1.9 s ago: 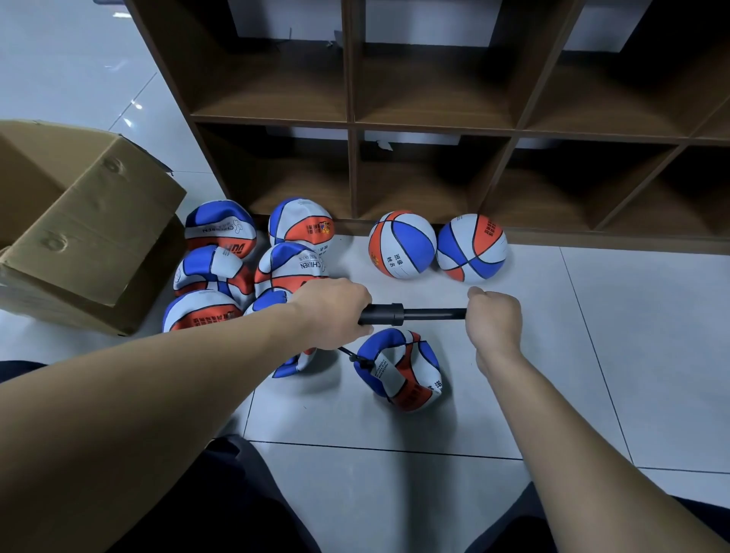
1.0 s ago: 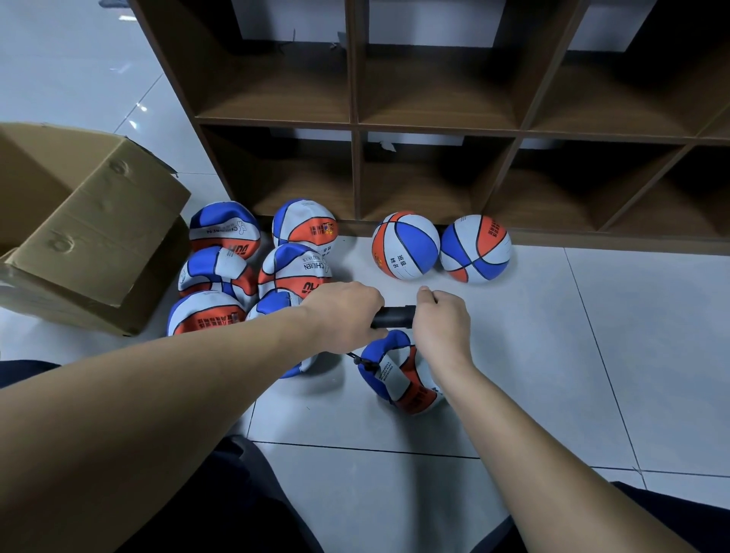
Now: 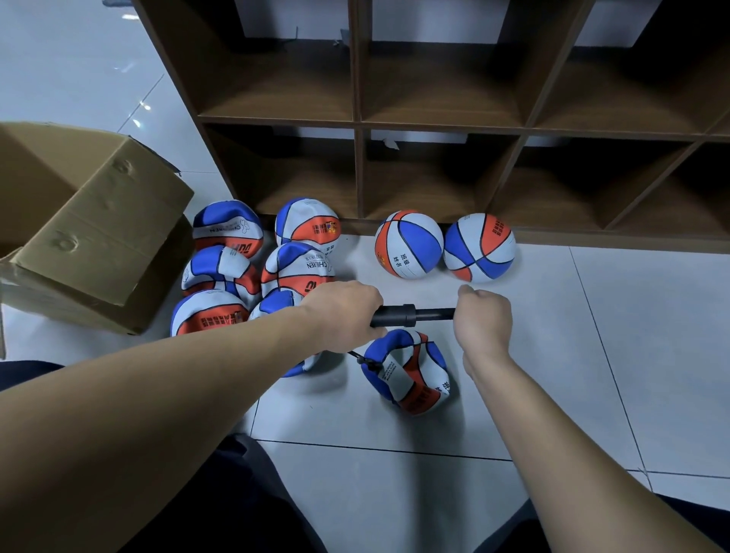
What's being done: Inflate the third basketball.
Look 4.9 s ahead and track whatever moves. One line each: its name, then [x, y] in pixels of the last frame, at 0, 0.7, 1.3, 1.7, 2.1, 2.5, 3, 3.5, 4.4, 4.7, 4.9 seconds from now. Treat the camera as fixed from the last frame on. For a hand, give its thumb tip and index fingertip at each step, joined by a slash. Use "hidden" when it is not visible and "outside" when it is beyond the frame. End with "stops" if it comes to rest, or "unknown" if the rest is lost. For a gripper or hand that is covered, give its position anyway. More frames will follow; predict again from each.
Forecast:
right hand: [464, 299]/[473, 314] [432, 291]/[424, 315] [480, 304]/[494, 314] [469, 313]/[479, 324] [444, 299]/[445, 320] [432, 294]/[430, 317] [488, 296]/[498, 316] [458, 286]/[460, 310] [475, 290]/[488, 312] [488, 298]/[496, 319] [473, 298]/[477, 319]

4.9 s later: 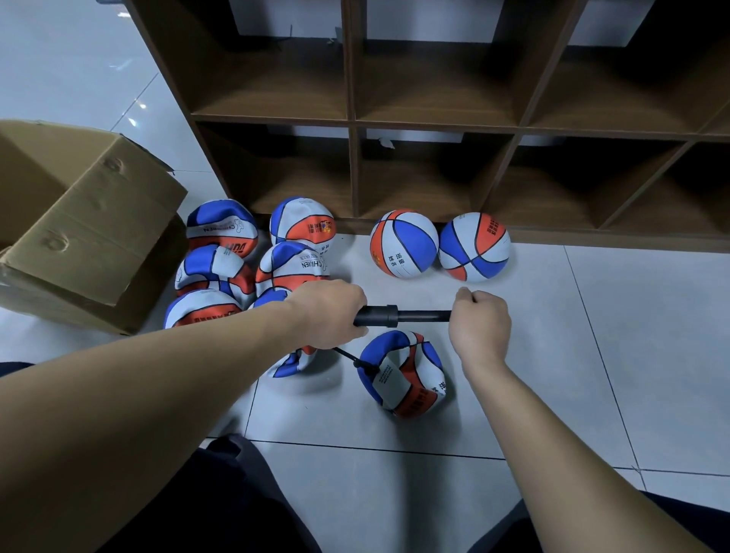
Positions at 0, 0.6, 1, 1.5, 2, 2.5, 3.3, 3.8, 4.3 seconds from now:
black hand pump: [384, 316] [395, 318] [399, 315] [392, 312] [394, 310] [408, 312] [384, 308] [399, 313] [403, 313]
left hand: [363, 323]/[345, 320] [376, 328]/[357, 326] [380, 326]/[362, 323] [371, 322]/[351, 320] [375, 318]/[355, 318] [393, 322]/[373, 320] [364, 316]/[347, 315] [379, 320]/[361, 321] [386, 324]/[366, 321]
right hand: [467, 298]/[470, 319] [427, 287]/[421, 316] [427, 285]/[424, 312] [490, 285]/[500, 306] [462, 280]/[454, 306] [446, 281]/[436, 306] [489, 285]/[485, 310] [449, 283]/[441, 309] [440, 285]/[433, 310]

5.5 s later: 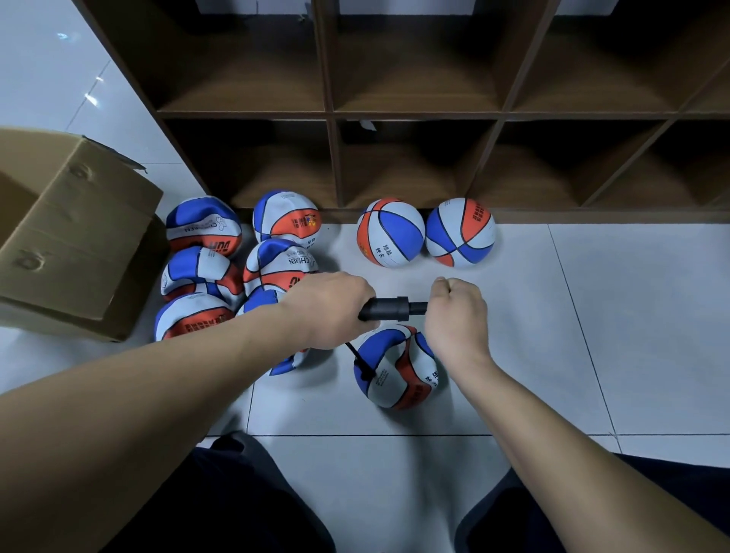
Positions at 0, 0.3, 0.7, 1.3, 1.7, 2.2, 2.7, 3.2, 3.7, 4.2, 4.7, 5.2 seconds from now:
black hand pump: [395, 309] [403, 308] [397, 304] [380, 285] [398, 299] [403, 298] [377, 289] [389, 292] [403, 299] [379, 289] [391, 296] [405, 302]
red, white and blue basketball: [396, 367] [396, 367] [390, 381] [365, 344] [358, 357] stops
left hand: [375, 314]/[352, 314] [385, 316]/[364, 315] [378, 318]/[355, 316] [360, 289]/[342, 291] [380, 304]/[356, 306] [385, 307]/[363, 307] [355, 295]/[337, 296] [368, 296]/[350, 298] [382, 304]/[365, 306] [360, 305]/[337, 300] [371, 304]/[349, 305] [387, 312]/[367, 312]
right hand: [447, 281]/[446, 308] [438, 277]/[433, 305] [461, 273]/[461, 300] [472, 265]/[472, 289] [443, 272]/[439, 300] [437, 267]/[436, 298] [486, 269]/[493, 288] [456, 267]/[452, 292] [437, 269]/[434, 298] [481, 270]/[497, 290] [464, 270]/[466, 296] [436, 271]/[435, 299]

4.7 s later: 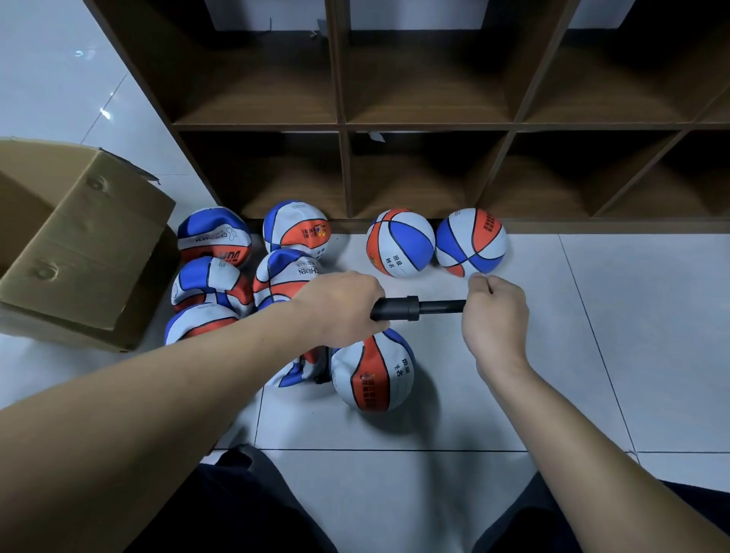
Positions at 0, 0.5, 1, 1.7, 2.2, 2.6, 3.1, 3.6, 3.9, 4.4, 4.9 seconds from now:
black hand pump: [405, 308] [419, 314] [404, 306] [408, 309] [418, 314] [411, 306] [401, 307] [413, 313] [415, 314] [402, 301] [397, 303]
left hand: [384, 315]/[362, 317] [401, 324]/[381, 323] [384, 321]/[358, 318] [388, 316]/[366, 317] [401, 323]/[382, 323] [391, 320]/[368, 317] [379, 314]/[360, 314] [389, 318]/[370, 319] [395, 322]/[377, 323] [383, 317]/[358, 314] [378, 314]/[354, 314]
right hand: [479, 281]/[482, 307] [451, 282]/[450, 310] [492, 286]/[505, 299] [471, 281]/[474, 307] [451, 283]/[452, 312] [481, 282]/[490, 306] [494, 291]/[505, 310] [460, 284]/[461, 314] [448, 284]/[448, 313] [487, 277]/[496, 300] [490, 278]/[496, 302]

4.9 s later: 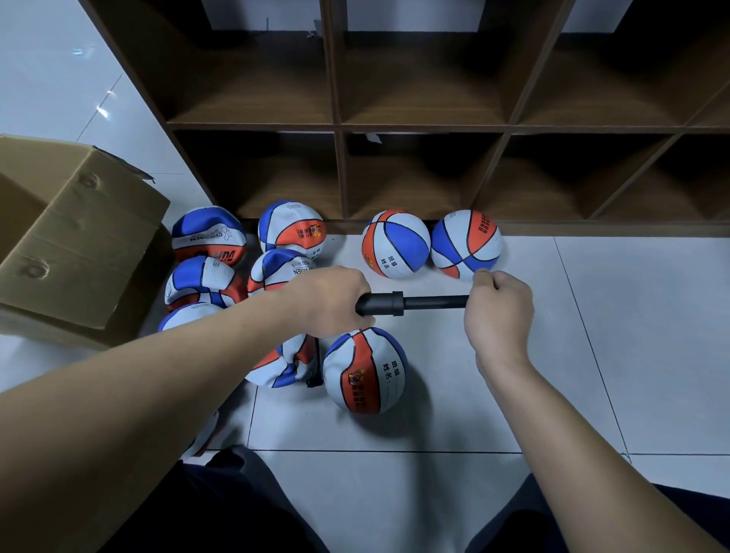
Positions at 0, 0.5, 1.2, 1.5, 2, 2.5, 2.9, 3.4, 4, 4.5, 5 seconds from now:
black hand pump: [390, 303] [404, 313] [389, 296] [384, 296] [398, 303] [405, 310] [406, 310] [391, 306] [402, 312] [404, 314] [382, 307]
left hand: [372, 315]/[347, 314] [383, 320]/[362, 320] [369, 310]/[347, 308] [366, 306]/[345, 304] [379, 312]/[359, 311] [387, 319]/[366, 317] [386, 323]/[362, 319] [372, 316]/[351, 314] [386, 324]/[363, 322] [388, 327]/[366, 323] [362, 318]/[343, 315]
right hand: [483, 279]/[488, 303] [443, 285]/[442, 311] [489, 272]/[505, 292] [492, 276]/[509, 295] [464, 276]/[467, 301] [435, 283]/[432, 308] [446, 285]/[449, 312] [486, 284]/[496, 303] [441, 281]/[435, 307] [428, 283]/[434, 314] [481, 291]/[497, 310]

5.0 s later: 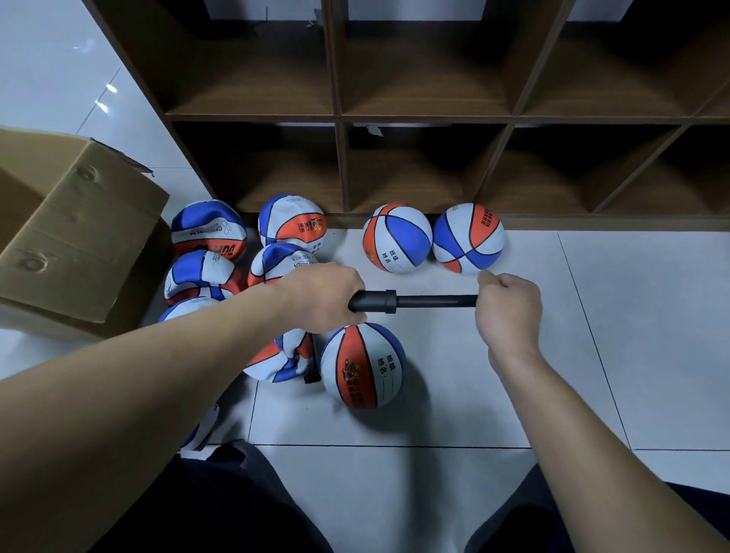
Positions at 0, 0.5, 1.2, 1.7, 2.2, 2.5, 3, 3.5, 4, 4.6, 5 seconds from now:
black hand pump: [383, 301] [395, 307] [406, 311] [381, 311] [394, 318] [403, 320] [404, 319] [387, 299] [395, 307] [406, 312] [389, 308]
left hand: [362, 313]/[343, 310] [373, 314]/[353, 313] [389, 322]/[368, 318] [354, 326]/[336, 320] [373, 326]/[353, 324] [382, 329]/[362, 327] [387, 329]/[365, 326] [372, 314]/[345, 309] [374, 312]/[354, 312] [395, 323]/[367, 320] [372, 328]/[345, 322]
right hand: [483, 285]/[500, 304] [454, 282]/[459, 310] [432, 282]/[437, 311] [475, 306]/[494, 319] [452, 296]/[459, 320] [438, 289]/[438, 319] [429, 292]/[434, 318] [491, 280]/[511, 299] [458, 283]/[462, 311] [434, 281]/[432, 310] [484, 295]/[501, 310]

